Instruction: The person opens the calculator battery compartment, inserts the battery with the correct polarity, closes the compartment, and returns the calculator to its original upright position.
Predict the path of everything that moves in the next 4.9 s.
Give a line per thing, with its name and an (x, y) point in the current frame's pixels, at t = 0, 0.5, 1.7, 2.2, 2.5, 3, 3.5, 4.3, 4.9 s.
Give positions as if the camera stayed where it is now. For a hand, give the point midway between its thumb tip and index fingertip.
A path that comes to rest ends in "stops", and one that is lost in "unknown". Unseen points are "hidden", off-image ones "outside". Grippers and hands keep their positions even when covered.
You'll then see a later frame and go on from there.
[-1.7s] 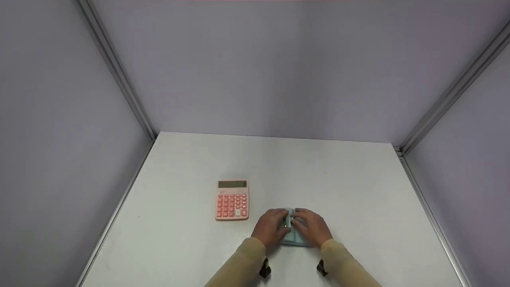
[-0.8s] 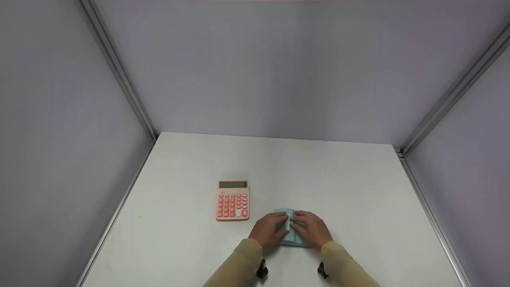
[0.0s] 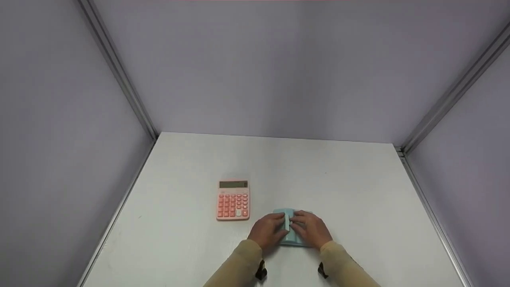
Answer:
light blue calculator: (292, 227) (292, 227) (292, 227) (292, 227) (292, 227) (292, 227) (293, 226) (294, 221) (293, 216)
small light blue battery cover: (287, 223) (288, 224) (288, 224) (288, 224) (287, 223) (287, 223) (287, 222) (289, 216) (289, 211)
right hand: (289, 223) (290, 224) (292, 232) (292, 234) (293, 234) (294, 230) (294, 231) (297, 223) (298, 218)

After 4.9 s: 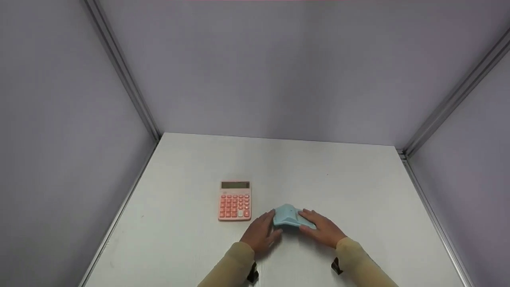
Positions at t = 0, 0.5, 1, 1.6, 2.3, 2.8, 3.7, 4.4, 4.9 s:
right hand: (299, 220) (301, 213) (302, 208) (298, 212) (306, 220) (308, 221) (305, 225) stops

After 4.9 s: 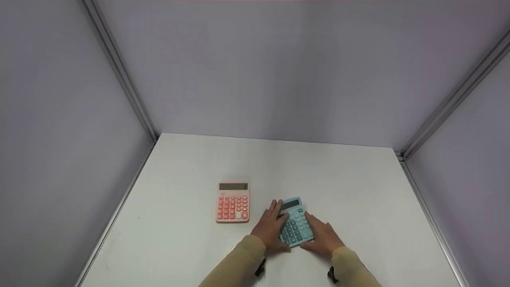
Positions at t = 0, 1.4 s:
light blue calculator: (294, 222) (291, 208)
left hand: (289, 231) (282, 217)
right hand: (302, 228) (299, 216)

